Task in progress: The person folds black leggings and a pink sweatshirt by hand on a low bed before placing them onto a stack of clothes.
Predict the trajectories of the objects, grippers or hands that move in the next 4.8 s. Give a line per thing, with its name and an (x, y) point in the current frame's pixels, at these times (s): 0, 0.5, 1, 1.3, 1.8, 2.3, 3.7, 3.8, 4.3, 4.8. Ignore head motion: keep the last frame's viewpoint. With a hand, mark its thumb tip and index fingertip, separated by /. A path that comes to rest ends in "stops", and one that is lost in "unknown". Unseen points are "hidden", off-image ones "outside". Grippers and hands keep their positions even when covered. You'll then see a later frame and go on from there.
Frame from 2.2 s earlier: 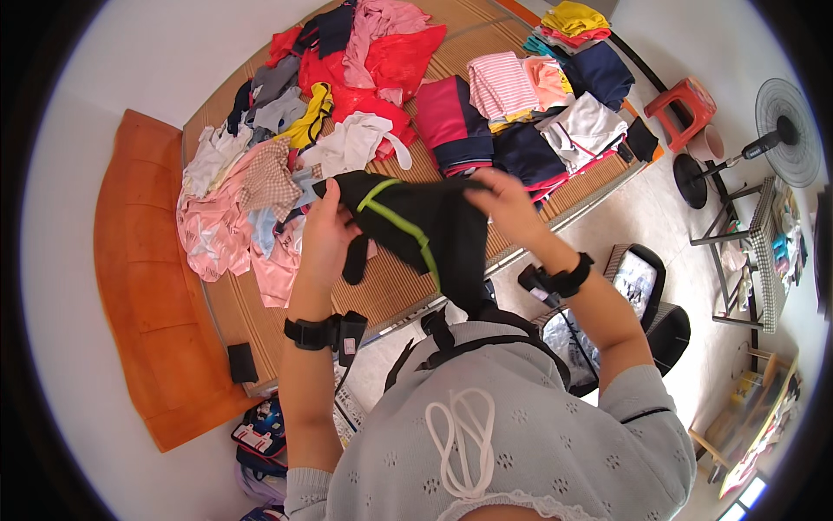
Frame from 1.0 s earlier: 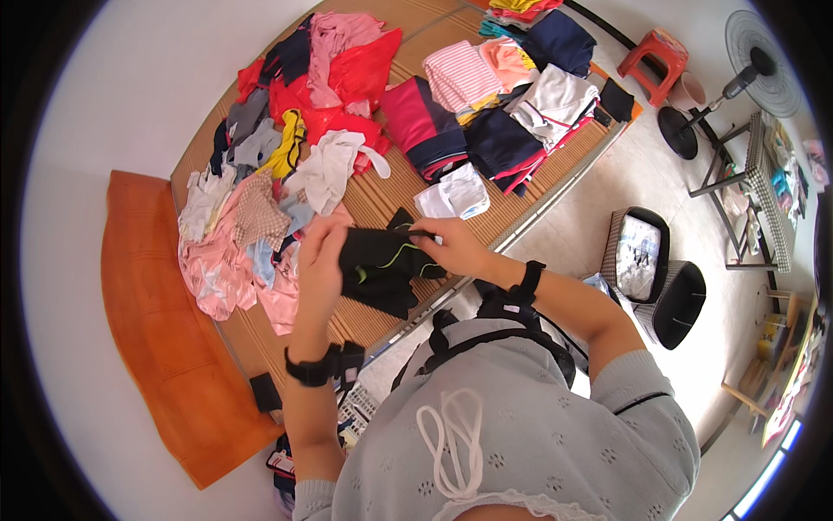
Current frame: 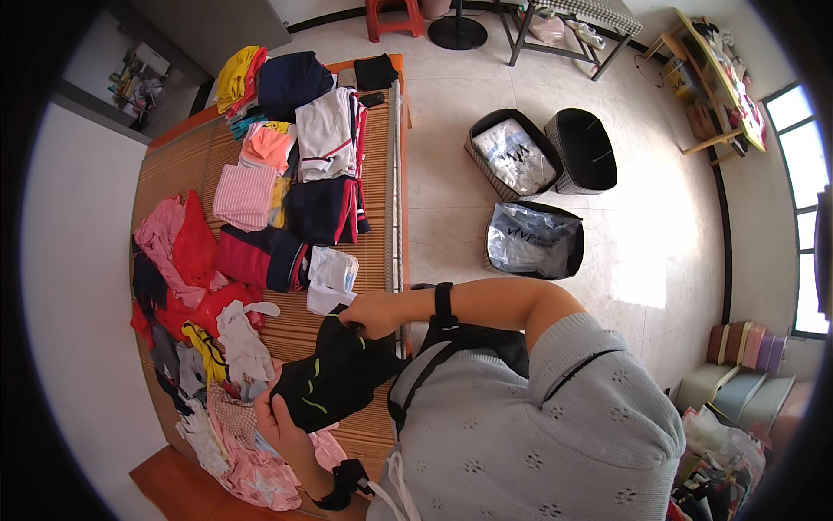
black leggings with green stripes: (333, 374) (334, 368) (329, 397) (328, 393) (319, 433) (316, 467) (315, 423) (320, 425) (340, 436) (296, 410)
left hand: (275, 396)/(281, 393) (310, 408)/(297, 407) (330, 434)/(321, 431) (332, 445)/(324, 442) (366, 463)/(361, 452) (312, 475)/(303, 468) (388, 416)/(377, 411) (388, 418)/(377, 414) (389, 427)/(379, 423) (376, 410)/(370, 412)
right hand: (362, 336)/(350, 328) (335, 286)/(335, 278) (344, 359)/(327, 357) (327, 341)/(323, 341) (284, 368)/(280, 372) (295, 438)/(269, 457) (265, 443)/(281, 468) (268, 443)/(284, 468) (308, 476)/(327, 497) (231, 444)/(236, 457)

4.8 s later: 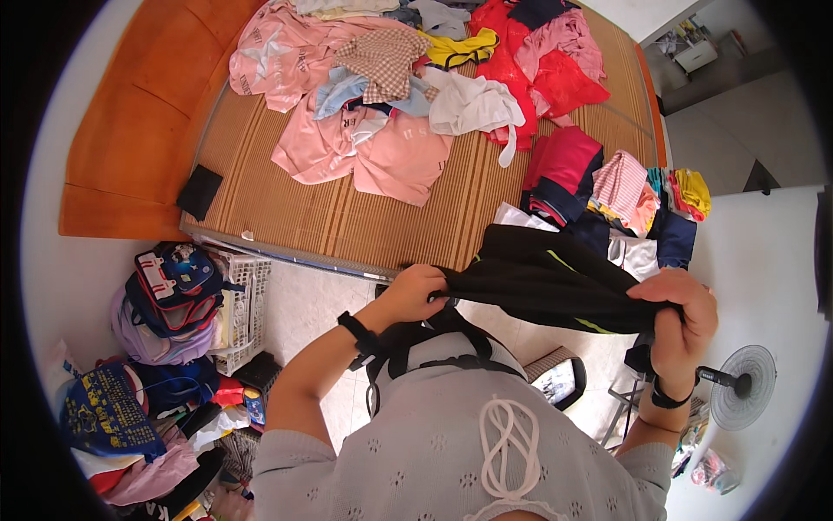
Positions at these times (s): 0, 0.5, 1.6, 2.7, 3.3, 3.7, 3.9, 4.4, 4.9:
black leggings with green stripes: (553, 280) (457, 207) (416, 226) (447, 184) (443, 199) (421, 211) stops
left hand: (444, 300)/(442, 292) (320, 220)/(317, 216) (289, 283)/(294, 279) (492, 232)/(500, 232) (463, 234)/(473, 235) (412, 287)/(414, 285) (408, 294)/(409, 292) (429, 289)/(432, 289) (402, 224)/(400, 222)
right hand: (666, 311)/(647, 293) (585, 172)/(574, 162) (457, 306)/(459, 291) (450, 279)/(453, 275) (463, 269)/(465, 272) (468, 274)/(465, 276) (468, 279)/(465, 278) (471, 276)/(471, 266) (448, 267)/(451, 264)

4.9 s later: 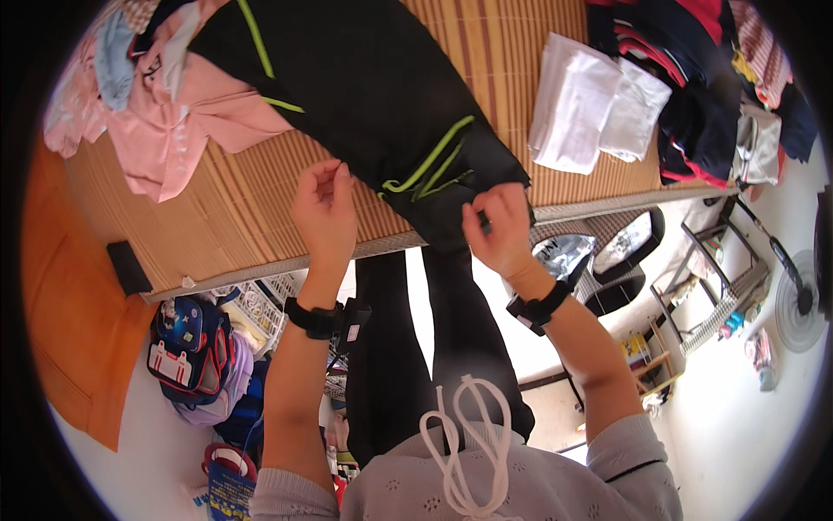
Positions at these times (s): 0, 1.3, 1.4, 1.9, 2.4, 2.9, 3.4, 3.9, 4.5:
black leggings with green stripes: (377, 104) (367, 105) (365, 97) (361, 101) (365, 106) (371, 113) (372, 110) (372, 114) (379, 109)
left hand: (348, 165)/(344, 160) (256, 64)/(240, 56) (242, 54)/(217, 53) (437, 242)/(460, 217) (440, 262)/(471, 264) (499, 254)/(493, 241) (456, 222)/(437, 214) (424, 231)/(405, 230) (445, 243)/(459, 224)
right hand: (474, 206)/(478, 201) (474, 211)/(462, 190) (468, 211)/(455, 185) (496, 173)/(489, 147) (504, 183)/(519, 169) (519, 183)/(509, 189) (505, 199)/(524, 175) (496, 185)/(503, 181) (515, 189)/(525, 182)

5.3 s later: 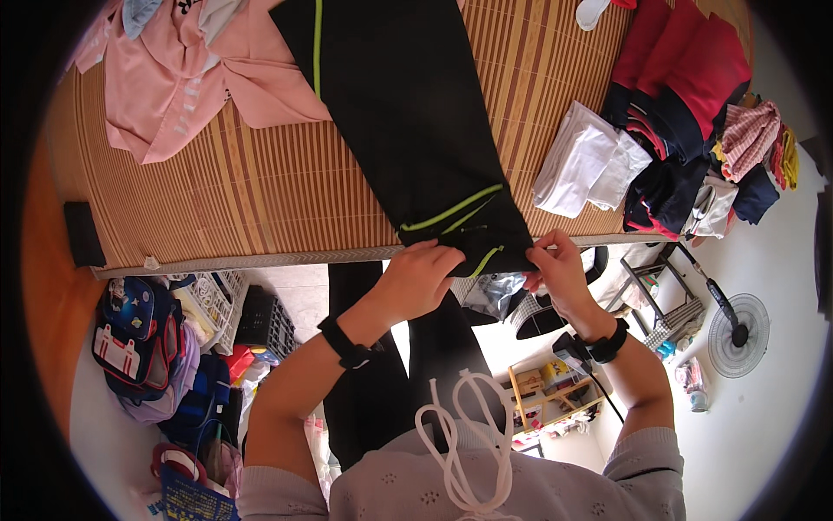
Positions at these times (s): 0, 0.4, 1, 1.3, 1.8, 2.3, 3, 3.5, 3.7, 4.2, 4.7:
black leggings with green stripes: (410, 124) (407, 113) (401, 109) (410, 100) (391, 103) (402, 115) (434, 182) (443, 164) (435, 156) (431, 157) (423, 155)
left hand: (452, 276)/(459, 258) (425, 195)/(425, 178) (387, 169)/(369, 147) (430, 140)/(428, 116) (484, 115)/(482, 113) (360, 198)/(339, 186) (403, 252)/(375, 247) (370, 175)/(379, 181) (362, 134)/(367, 152) (383, 153)/(359, 162) (338, 149)/(333, 156)
right hand: (531, 247)/(536, 247) (488, 157)/(496, 153) (474, 127)/(484, 123) (488, 124)/(487, 125) (481, 131)/(480, 125) (470, 166)/(486, 173) (480, 246)/(472, 234) (527, 144)/(494, 171) (501, 107)/(496, 134) (486, 141)/(496, 125) (422, 159)/(440, 110)

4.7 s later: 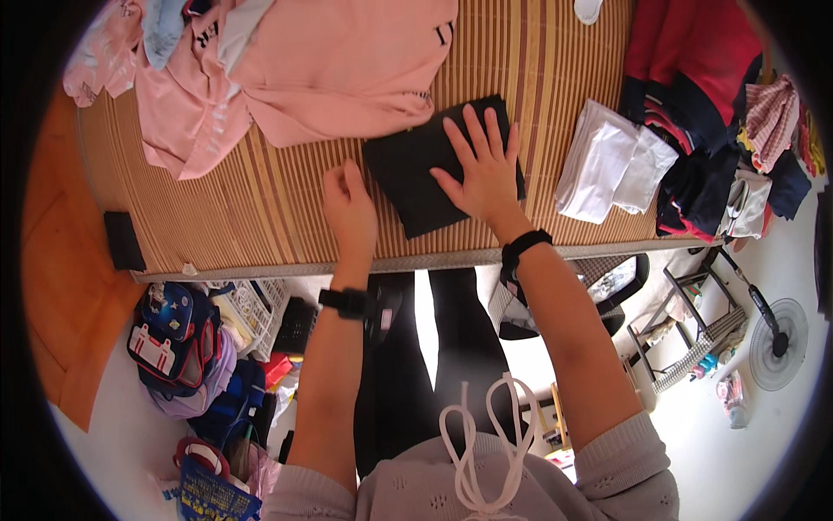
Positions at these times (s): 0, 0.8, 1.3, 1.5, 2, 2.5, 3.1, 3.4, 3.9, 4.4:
black leggings with green stripes: (436, 167) (461, 176) (209, 266) (122, 262) (116, 248) stops
large pink cloth with lettering: (247, 85) (247, 85) (247, 85) (247, 85) (247, 85) (188, 7) hidden hidden hidden hidden
left hand: (356, 166)/(354, 173) (435, 209)/(427, 203) (231, 291)/(216, 275) (146, 284)/(134, 289) (152, 255)/(144, 273) (181, 227)/(179, 220) (45, 199)/(87, 129) unknown
right hand: (437, 171)/(449, 122) (500, 184)/(495, 173) (237, 262)/(219, 227) (131, 238)/(111, 219) (177, 175)/(162, 143) (255, 92)/(267, 71) (229, 494)/(241, 482) unknown

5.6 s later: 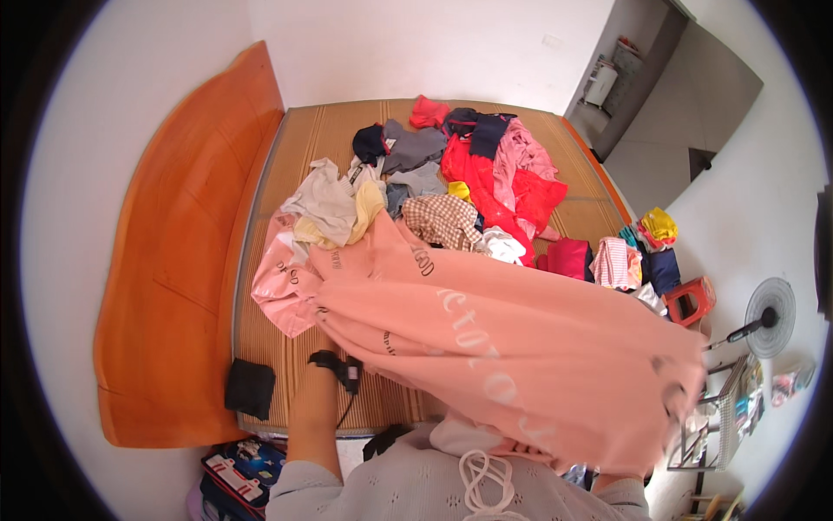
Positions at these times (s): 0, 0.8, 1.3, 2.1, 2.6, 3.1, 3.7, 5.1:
large pink cloth with lettering: (482, 339) (406, 310) (512, 287) (584, 395) (492, 367) (510, 49) (372, 265) (400, 316)
left hand: (338, 300)/(319, 287) (335, 227)/(332, 205) (609, 492)/(642, 470) (467, 410)/(478, 380) (396, 360)/(403, 353) outside (189, 324)/(187, 326) (288, 378)/(284, 359)
right hand: (586, 374)/(591, 345) (476, 356)/(476, 354) (519, 326)/(517, 315) (600, 339)/(602, 321) (562, 329)/(564, 314) (696, 94)/(704, 73) (503, 339)/(492, 319) (458, 238)/(449, 234)

